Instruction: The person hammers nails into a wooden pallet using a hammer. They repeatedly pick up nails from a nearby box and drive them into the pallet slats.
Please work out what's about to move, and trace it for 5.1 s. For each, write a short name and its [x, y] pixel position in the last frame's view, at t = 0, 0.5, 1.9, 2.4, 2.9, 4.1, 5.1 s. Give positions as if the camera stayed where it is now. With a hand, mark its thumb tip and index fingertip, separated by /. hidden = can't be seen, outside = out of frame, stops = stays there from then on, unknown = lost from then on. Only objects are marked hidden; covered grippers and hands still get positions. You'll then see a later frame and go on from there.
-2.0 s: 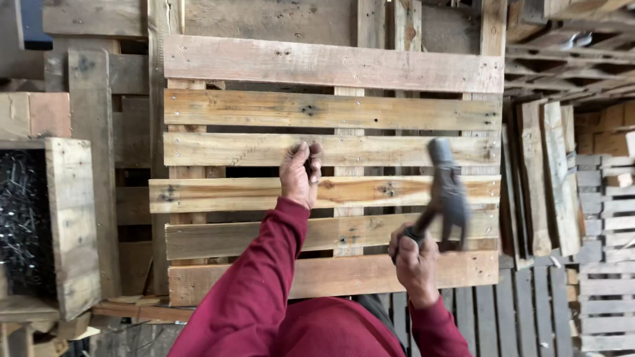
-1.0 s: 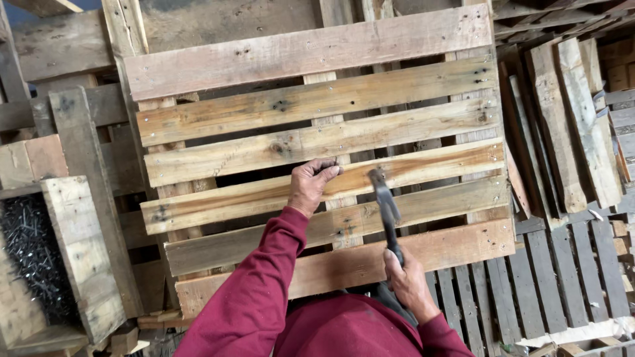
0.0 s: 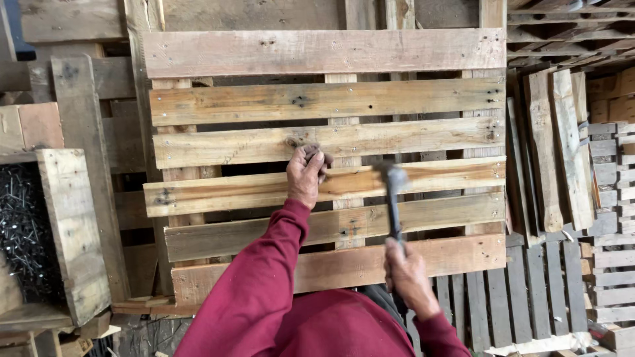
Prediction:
claw hammer with black handle: [395, 224] [386, 219] [376, 235] [405, 230] [466, 230] outside [373, 276]
handful of nails: [317, 162] [317, 173] [331, 192] [326, 182] [311, 201] [290, 183] [330, 215]
left hand: [321, 156]/[320, 153] [318, 151]/[319, 153] [342, 192]/[346, 185] [336, 182]/[336, 175] [307, 180]/[313, 177] [305, 177]/[302, 180] [344, 214]/[343, 208]
right hand: [395, 236]/[390, 246] [388, 243]/[382, 254] [374, 267]/[372, 279] [397, 272]/[387, 274] [431, 284]/[411, 277] [403, 291]/[391, 290] [370, 305]/[366, 315]

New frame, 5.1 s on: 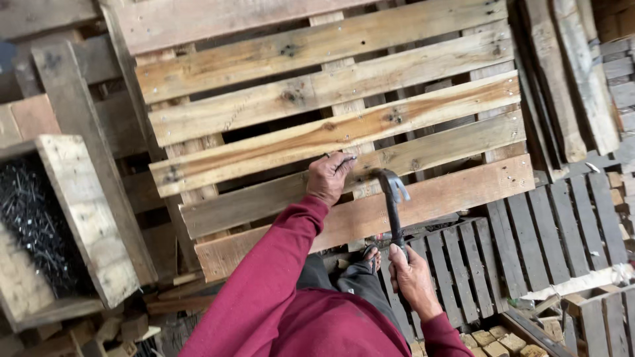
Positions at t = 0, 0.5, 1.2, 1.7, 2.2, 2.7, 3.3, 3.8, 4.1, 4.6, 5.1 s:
claw hammer with black handle: [394, 220] [395, 201] [614, 250] [624, 243] [451, 202] [408, 223] [416, 219] [414, 207] [475, 244] [410, 214] [401, 247]
handful of nails: [340, 165] [339, 164] [314, 149] [312, 149] [330, 155] [364, 171] [330, 157] [328, 155] [326, 154] [343, 187] [344, 212]
left hand: [354, 161]/[352, 155] [350, 158]/[350, 152] [317, 142]/[314, 136] [313, 146]/[308, 132] [344, 149]/[342, 146] [375, 171]/[374, 162] [335, 146]/[332, 148] [330, 145]/[329, 151] [330, 144]/[330, 153] [327, 177]/[338, 174] [336, 193]/[342, 198]
right hand: [395, 248]/[392, 259] [404, 228]/[397, 239] [544, 252]/[496, 245] [529, 223]/[492, 220] [431, 227]/[425, 233] [405, 258]/[398, 261] [426, 242]/[420, 255] [427, 242]/[418, 262] [432, 254]/[423, 247] [409, 231]/[405, 242] [400, 269]/[392, 275]

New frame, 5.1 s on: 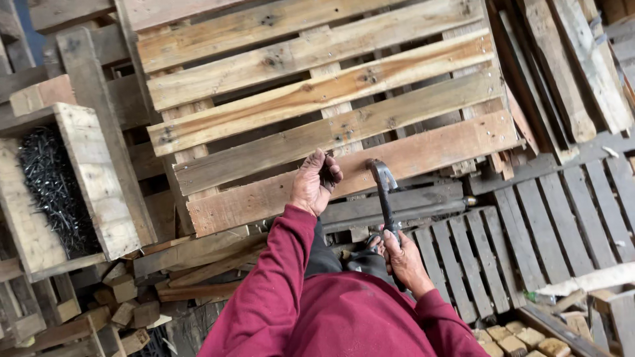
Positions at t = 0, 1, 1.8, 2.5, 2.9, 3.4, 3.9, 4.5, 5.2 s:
claw hammer with black handle: [387, 210] [388, 214] [376, 202] [624, 198] [387, 201] [398, 199] [316, 180] [76, 211] hidden
handful of nails: [327, 173] [341, 165] [301, 144] [301, 142] [290, 140] [329, 243] [88, 225] hidden hidden
left hand: [319, 153]/[325, 159] [355, 164]/[347, 161] [305, 141]/[303, 134] [303, 135]/[301, 133] [288, 125]/[289, 124] [319, 218]/[325, 219] [92, 210]/[90, 215] [102, 253]/[114, 254] [279, 202]/[271, 194]
right hand: [386, 231]/[380, 239] [391, 241]/[387, 254] [393, 222]/[392, 234] [532, 218]/[505, 218] [393, 225]/[394, 238] [398, 218]/[398, 232] [321, 203]/[334, 210] [125, 218]/[127, 203] [447, 160]/[434, 171]

